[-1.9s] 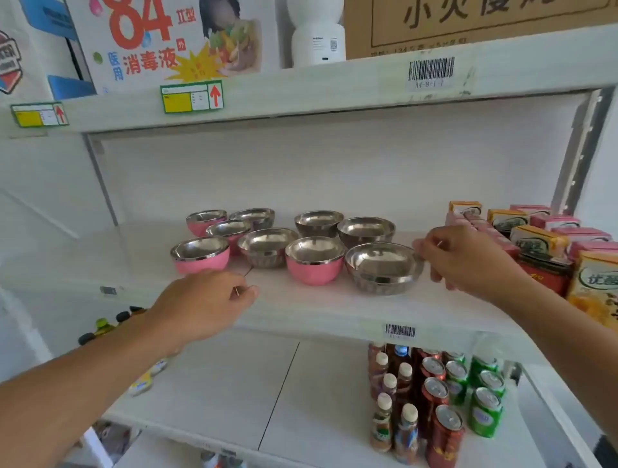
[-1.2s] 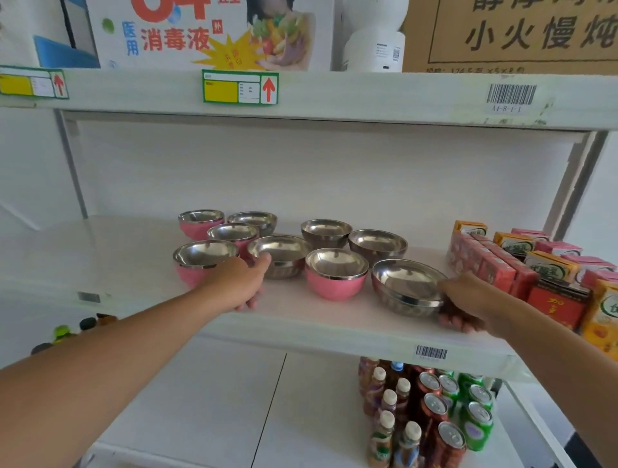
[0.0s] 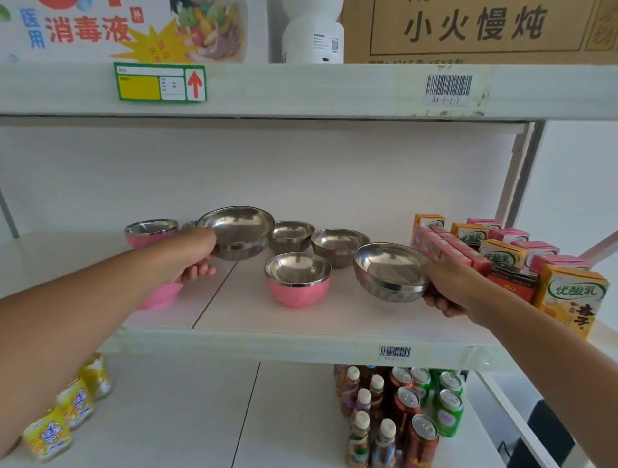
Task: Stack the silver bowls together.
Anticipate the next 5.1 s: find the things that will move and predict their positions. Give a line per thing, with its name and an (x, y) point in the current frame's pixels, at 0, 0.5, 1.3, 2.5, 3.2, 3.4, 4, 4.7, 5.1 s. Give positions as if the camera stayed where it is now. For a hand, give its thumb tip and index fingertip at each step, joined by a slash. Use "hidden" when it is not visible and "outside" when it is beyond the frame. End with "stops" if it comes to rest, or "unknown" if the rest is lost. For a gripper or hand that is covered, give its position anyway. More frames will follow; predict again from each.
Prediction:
silver steel bowl: (391, 271) (368, 228) (339, 234) (344, 248) stops
silver steel bowl: (237, 232) (220, 229) (255, 206) (344, 229) stops
left hand: (205, 244)/(213, 257) (189, 238)/(188, 255) (229, 217)/(229, 228) (322, 218)/(308, 238) (259, 249)/(239, 261) (238, 257)/(222, 272) (159, 322)/(145, 347) (66, 285)/(54, 308) (124, 243)/(114, 262)
right hand: (426, 276)/(424, 294) (404, 236)/(393, 248) (371, 232)/(370, 237) (396, 230)/(390, 248) (359, 270)/(356, 279) (359, 267)/(355, 277) (303, 308)/(302, 319) (211, 281)/(210, 291) (239, 241)/(239, 253)

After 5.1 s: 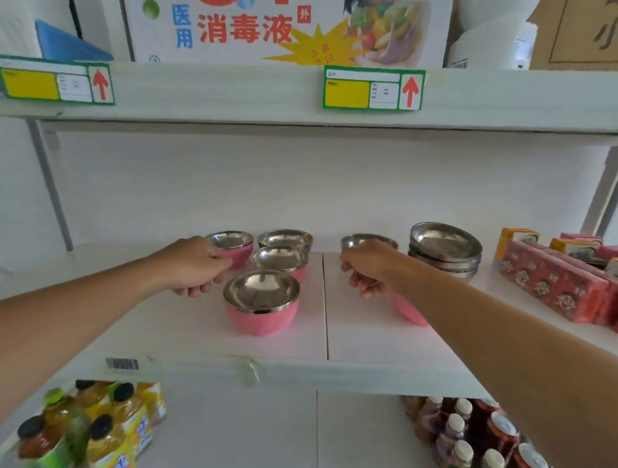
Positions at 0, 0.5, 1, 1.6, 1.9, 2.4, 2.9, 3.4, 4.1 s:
silver steel bowl: (286, 240) (286, 240) (286, 240) (290, 229) (279, 217) (254, 226) (263, 256) (375, 271) (445, 239)
silver steel bowl: (369, 241) (369, 241) (369, 241) (355, 245) (352, 235) (330, 239) (359, 274) (516, 294) (536, 278)
left hand: (224, 259)/(215, 280) (258, 225)/(252, 241) (269, 225)/(258, 233) (263, 220)/(262, 226) (250, 210)/(248, 217) (213, 220)/(217, 233) (223, 252)/(224, 265) (323, 264)/(322, 278) (394, 230)/(395, 241)
right hand: (344, 258)/(344, 270) (348, 256)/(346, 269) (380, 247)/(382, 265) (387, 252)/(376, 253) (384, 241)/(370, 245) (365, 240)/(353, 248) (398, 271)/(392, 294) (562, 277)/(563, 309) (581, 258)/(558, 266)

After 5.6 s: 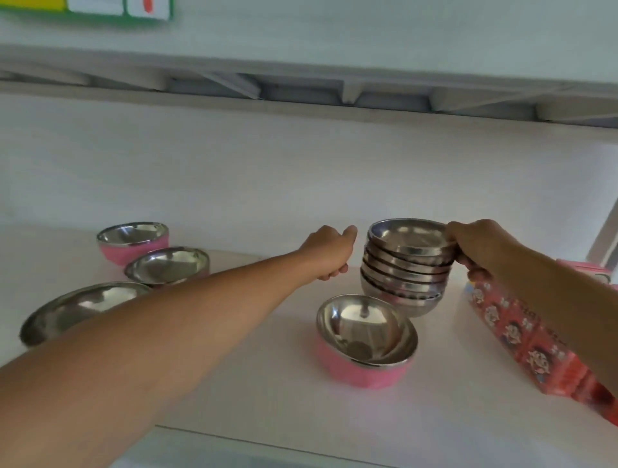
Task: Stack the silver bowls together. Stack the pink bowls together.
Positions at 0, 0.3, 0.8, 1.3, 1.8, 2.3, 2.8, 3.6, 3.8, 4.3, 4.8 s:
pink bowl with steel lining: (82, 309) (82, 309) (82, 309) (82, 309) (82, 309) (82, 309) (155, 317) (323, 359) (345, 372) (349, 400) (349, 400)
pink bowl with steel lining: (366, 340) (366, 340) (366, 340) (366, 340) (357, 334) (357, 327) (403, 339) (450, 313) (409, 284) (352, 332) (358, 330)
left hand: (349, 225)/(346, 256) (325, 243)/(323, 268) (297, 288)/(272, 309) (275, 362)/(247, 402) (161, 399)/(135, 433) (4, 279)/outside (126, 301)/(118, 329) (284, 327)/(277, 364) (315, 320)/(301, 373) (212, 303)/(220, 340) (153, 330)/(156, 363)
right hand: (450, 236)/(453, 251) (451, 244)/(451, 264) (459, 291)/(453, 301) (462, 371)/(463, 387) (392, 321)/(394, 354) (390, 341)/(384, 355) (444, 347)/(440, 370) (500, 315)/(492, 342) (464, 293)/(458, 313) (400, 335)/(407, 340) (435, 334)/(432, 369)

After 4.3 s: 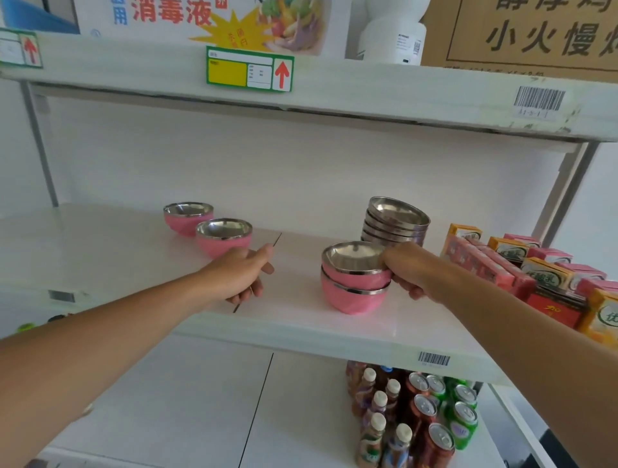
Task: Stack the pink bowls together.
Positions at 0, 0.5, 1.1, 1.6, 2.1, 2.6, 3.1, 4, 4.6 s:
pink bowl with steel lining: (224, 236) (224, 236) (224, 236) (224, 236) (224, 236) (224, 236) (226, 234) (210, 262) (341, 223)
pink bowl with steel lining: (188, 217) (188, 217) (188, 217) (188, 217) (188, 217) (188, 217) (189, 215) (122, 257) (163, 279)
left hand: (268, 244)/(270, 271) (232, 259)/(229, 283) (173, 287)/(169, 317) (81, 293)/(56, 321) (143, 222)/(115, 248) (172, 201)/(156, 208) (168, 212)/(169, 217) (98, 255)/(103, 256) (128, 271)/(143, 276)
right hand: (387, 268)/(391, 267) (410, 270)/(408, 294) (361, 335)/(382, 353) (219, 287)/(230, 304) (230, 231)/(240, 241) (246, 228)/(253, 228) (257, 231)/(250, 237) (244, 259)/(243, 263) (376, 223)/(374, 230)

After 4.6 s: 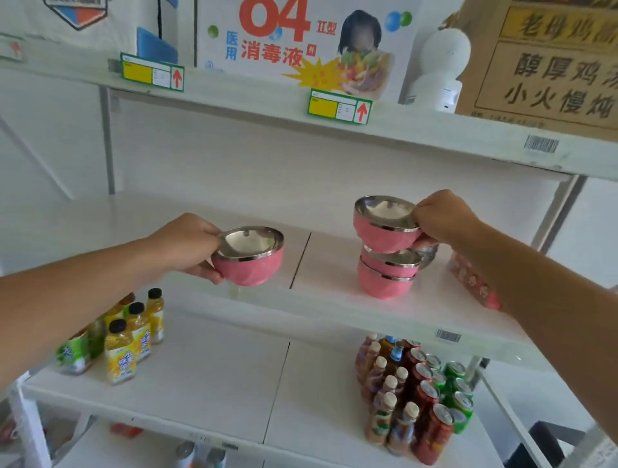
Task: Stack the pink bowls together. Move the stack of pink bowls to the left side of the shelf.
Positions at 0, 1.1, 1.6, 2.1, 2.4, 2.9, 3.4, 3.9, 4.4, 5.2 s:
pink bowl with steel lining: (384, 284) (384, 284) (384, 284) (384, 284) (384, 284) (380, 283) (287, 273) (147, 261) (138, 230) (142, 225)
pink bowl with steel lining: (389, 262) (389, 262) (389, 262) (389, 262) (389, 262) (381, 265) (288, 250) (150, 240) (139, 211) (142, 209)
pink bowl with steel lining: (387, 223) (412, 247) (392, 254) (391, 254) (391, 254) (383, 250) (290, 234) (153, 222) (140, 194) (143, 195)
pink bowl with steel lining: (248, 255) (390, 202) (400, 228) (393, 232) (393, 232) (386, 227) (292, 207) (150, 190) (137, 169) (141, 174)
left hand: (225, 246)/(234, 251) (366, 194)/(367, 199) (377, 210)/(380, 222) (352, 217)/(351, 224) (366, 291)/(352, 257) (369, 284)/(356, 266) (268, 277)/(255, 256) (125, 268)/(117, 241) (119, 234)/(114, 219) (121, 225)/(120, 214)
right hand: (412, 225)/(410, 230) (433, 247)/(426, 250) (430, 242)/(417, 256) (420, 290)/(418, 262) (404, 298)/(398, 265) (394, 290)/(392, 269) (305, 279)/(301, 260) (160, 270)/(170, 249) (150, 235)/(157, 222) (153, 229)/(163, 221)

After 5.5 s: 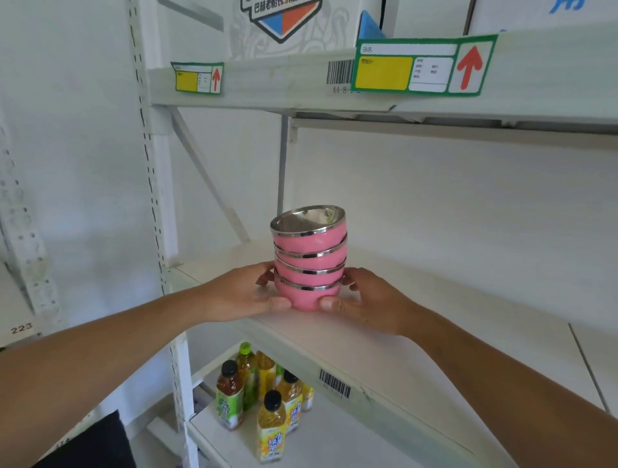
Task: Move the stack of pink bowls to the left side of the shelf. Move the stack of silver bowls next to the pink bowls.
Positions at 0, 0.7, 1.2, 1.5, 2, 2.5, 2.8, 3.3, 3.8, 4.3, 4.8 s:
pink bowl with steel lining: (308, 296) (310, 274) (308, 244) stops
pink bowl with steel lining: (309, 277) (311, 256) (308, 229) (307, 223) stops
pink bowl with steel lining: (310, 259) (313, 240) (309, 215) (308, 210) stops
pink bowl with steel lining: (309, 229) (311, 215) (307, 197) stops
left hand: (293, 302)/(297, 275) (282, 271)/(289, 262) (285, 242)/(289, 240) (273, 251)/(270, 235) (307, 270)/(307, 255) (427, 339)/(414, 309) outside outside outside outside outside
right hand: (319, 300)/(323, 284) (324, 267)/(334, 268) (314, 237)/(320, 242) (326, 249)/(335, 242) (356, 289)/(360, 286) (495, 370)/(481, 352) outside outside outside outside outside

